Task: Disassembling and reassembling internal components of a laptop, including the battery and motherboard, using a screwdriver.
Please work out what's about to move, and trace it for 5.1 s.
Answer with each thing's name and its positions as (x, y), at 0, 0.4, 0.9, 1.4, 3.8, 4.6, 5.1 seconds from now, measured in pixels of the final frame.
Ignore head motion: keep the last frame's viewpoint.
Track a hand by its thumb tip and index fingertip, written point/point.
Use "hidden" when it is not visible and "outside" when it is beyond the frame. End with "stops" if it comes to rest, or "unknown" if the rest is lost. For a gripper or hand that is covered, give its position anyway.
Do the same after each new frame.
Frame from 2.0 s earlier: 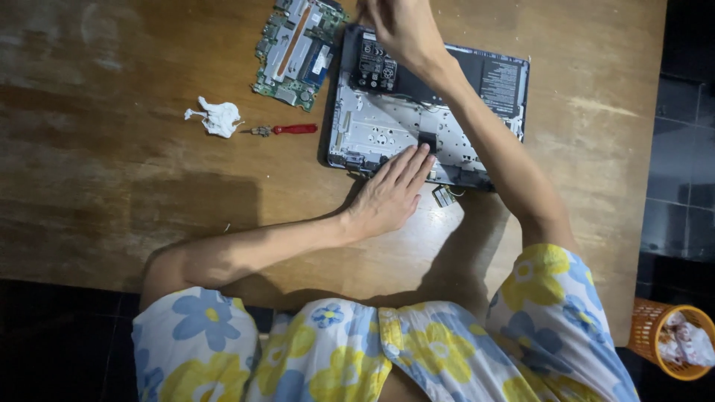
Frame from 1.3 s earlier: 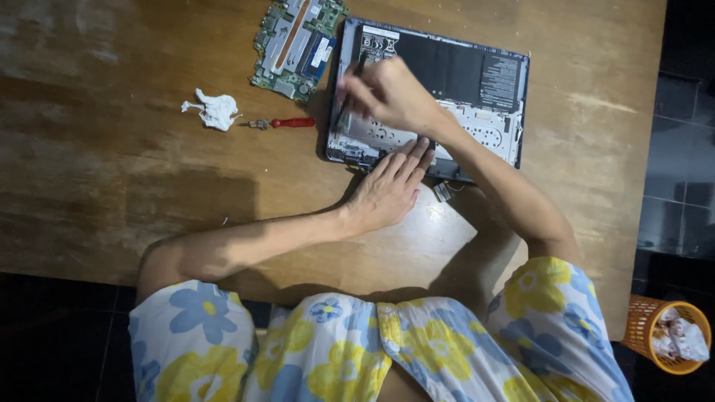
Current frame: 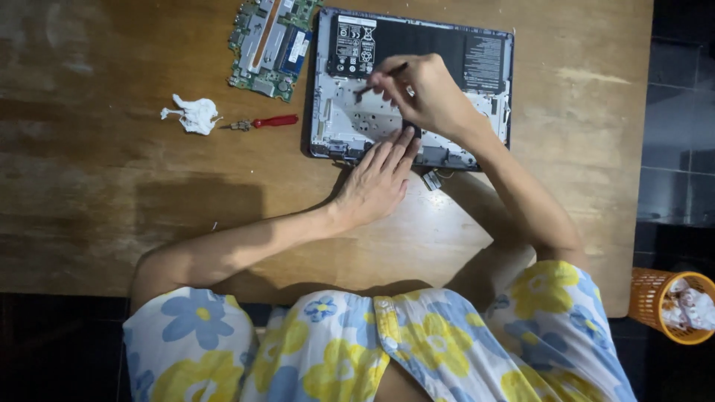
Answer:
green laptop motherboard: (271, 45) (271, 45) (271, 45) (271, 45) (274, 61) (323, 94) (374, 128)
thin black brush: (382, 79) (428, 81) (471, 97) (509, 81) (367, 121) (279, 84) (279, 84)
left hand: (409, 181)/(418, 139) (408, 180)/(418, 141) (402, 176)/(424, 141) (407, 182)/(423, 144) (293, 59)/(247, 42) unknown
right hand: (372, 79)/(372, 86) (416, 75)/(418, 95) (463, 87)/(461, 112) (502, 72)/(496, 88) (358, 110)/(350, 136) (331, 88)/(297, 87) (467, 109)/(457, 143)

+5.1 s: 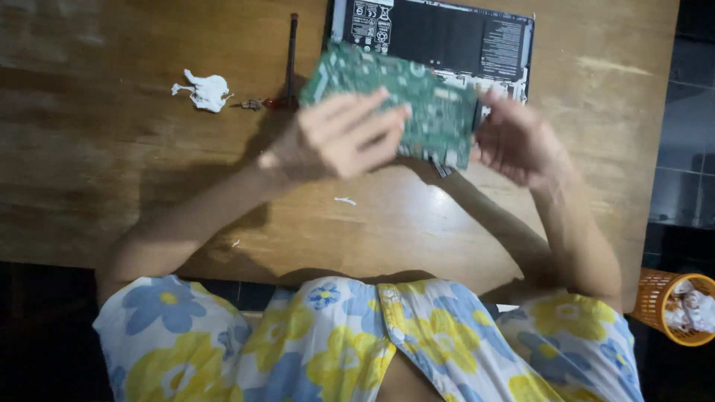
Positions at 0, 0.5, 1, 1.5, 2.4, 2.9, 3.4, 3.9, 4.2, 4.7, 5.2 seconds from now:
green laptop motherboard: (391, 103) (405, 125) (398, 115) (396, 106) (390, 99) stops
small silver module on wires: (444, 170) (444, 170) (444, 170) (444, 170) (444, 170) (444, 170) (444, 170) (444, 164) (443, 167) (457, 138) (455, 138)
left hand: (396, 121)/(397, 131) (380, 154)/(387, 149) (376, 144)/(384, 140) (370, 126)/(386, 132) (364, 134)/(367, 124) (357, 148)/(361, 125) (363, 136)/(373, 126) (387, 156)/(400, 120) (414, 163)/(426, 135) (410, 154)/(426, 131) (410, 153)/(425, 134)
right hand: (489, 87)/(475, 122) (468, 136)/(452, 134) (460, 120)/(448, 104) (458, 114)/(464, 77) (448, 117)/(458, 82) (444, 127)/(444, 103) (445, 139)/(439, 120) (451, 176)/(448, 170) (452, 170)/(445, 164) (461, 153)/(462, 129) (457, 149)/(456, 127)

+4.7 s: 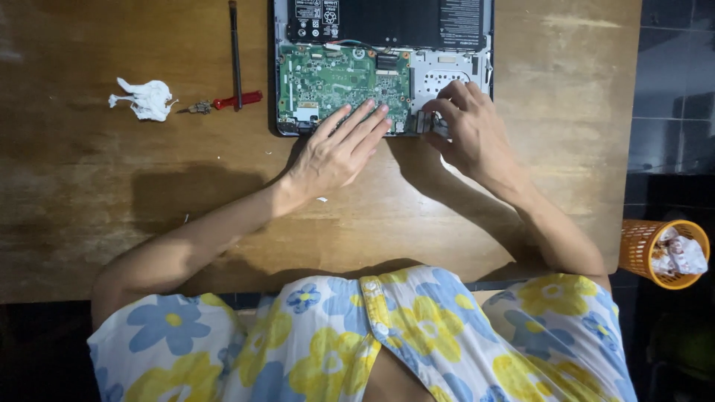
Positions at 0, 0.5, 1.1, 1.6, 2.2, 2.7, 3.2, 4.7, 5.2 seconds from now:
red-handled screwdriver: (220, 104) (220, 104) (220, 104) (220, 104) (231, 104) (212, 126) (301, 107) (380, 87) (375, 85)
left hand: (376, 144)/(389, 119) (375, 144)/(388, 122) (376, 147)/(390, 123) (378, 152)/(393, 123) (233, 112)/(226, 87) (227, 127)/(194, 65) (322, 128)/(293, 1) (355, 118)/(354, 103) (349, 106)/(346, 102)
right hand: (430, 136)/(427, 111) (425, 132)/(422, 109) (422, 134)/(420, 110) (418, 135)/(419, 109) (426, 141)/(419, 109) (429, 136)/(422, 116) (384, 107)/(373, 50) (394, 67)/(406, 73) (390, 63)/(407, 71)

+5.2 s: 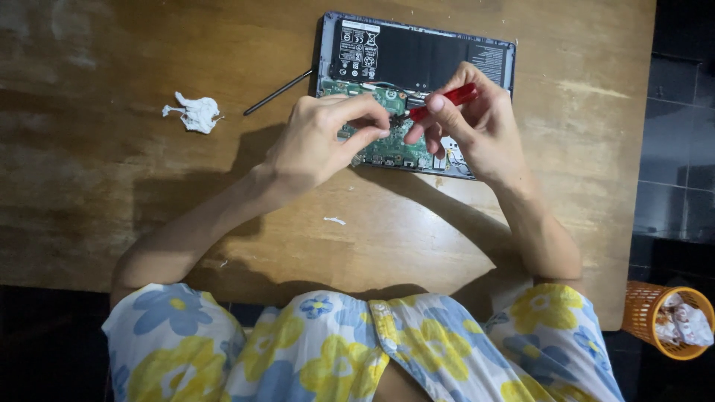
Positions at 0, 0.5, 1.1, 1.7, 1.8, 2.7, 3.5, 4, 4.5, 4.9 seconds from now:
red-handled screwdriver: (418, 114) (433, 96) (427, 106) (424, 106) (427, 107) (427, 83) (412, 83) (414, 79) (411, 79) (408, 82)
left hand: (388, 131)/(386, 127) (354, 82)/(357, 71) (358, 97)/(366, 84) (360, 91)/(362, 80) (364, 95)/(365, 83) (413, 184)/(402, 123) (415, 173)/(404, 122) stops
right hand: (430, 98)/(443, 107) (455, 99)/(463, 96) (450, 115)/(457, 108) (434, 121)/(447, 114) (437, 121)/(452, 116) (432, 79)/(429, 83) (426, 71)/(423, 80) (411, 74)/(428, 78) (409, 71)/(436, 64) (402, 68)/(448, 87)

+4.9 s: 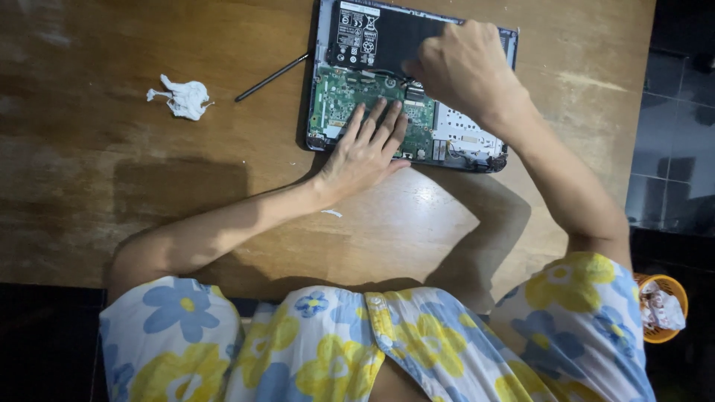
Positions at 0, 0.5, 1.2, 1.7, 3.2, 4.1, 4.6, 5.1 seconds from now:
right hand: (403, 58)/(451, 79) (404, 65)/(443, 65) (417, 51)/(436, 66) (408, 67)/(444, 65) (417, 69)/(450, 77) (406, 66)/(433, 56) (407, 60)/(429, 60) (426, 57)/(420, 60)

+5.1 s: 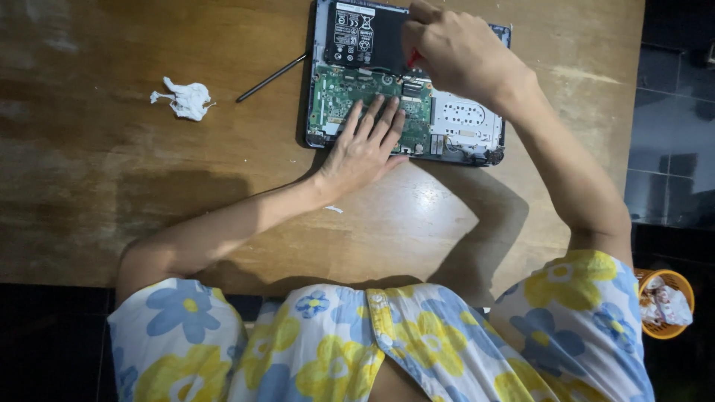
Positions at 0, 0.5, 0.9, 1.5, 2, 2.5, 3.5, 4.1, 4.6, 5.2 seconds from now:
red-handled screwdriver: (413, 59) (412, 57) (418, 55) (425, 49) (435, 100) (428, 103) (427, 98) (418, 95) (414, 91) (446, 67)
left hand: (413, 161)/(404, 109) (413, 160)/(404, 111) (413, 161)/(405, 110) (414, 159)/(405, 112) (385, 92)/(394, 91) (397, 115)/(397, 103) (400, 117)/(394, 93) (406, 101)/(394, 102) (403, 92)/(392, 96) (368, 58)/(376, 54)
right hand: (420, 53)/(415, 56) (416, 52)/(415, 56) (417, 58)/(420, 47) (406, 55)/(435, 52) (442, 84)/(442, 97) (434, 86)/(433, 101) (437, 73)/(438, 96) (426, 69)/(435, 95) (419, 70)/(431, 94) (454, 70)/(444, 61)

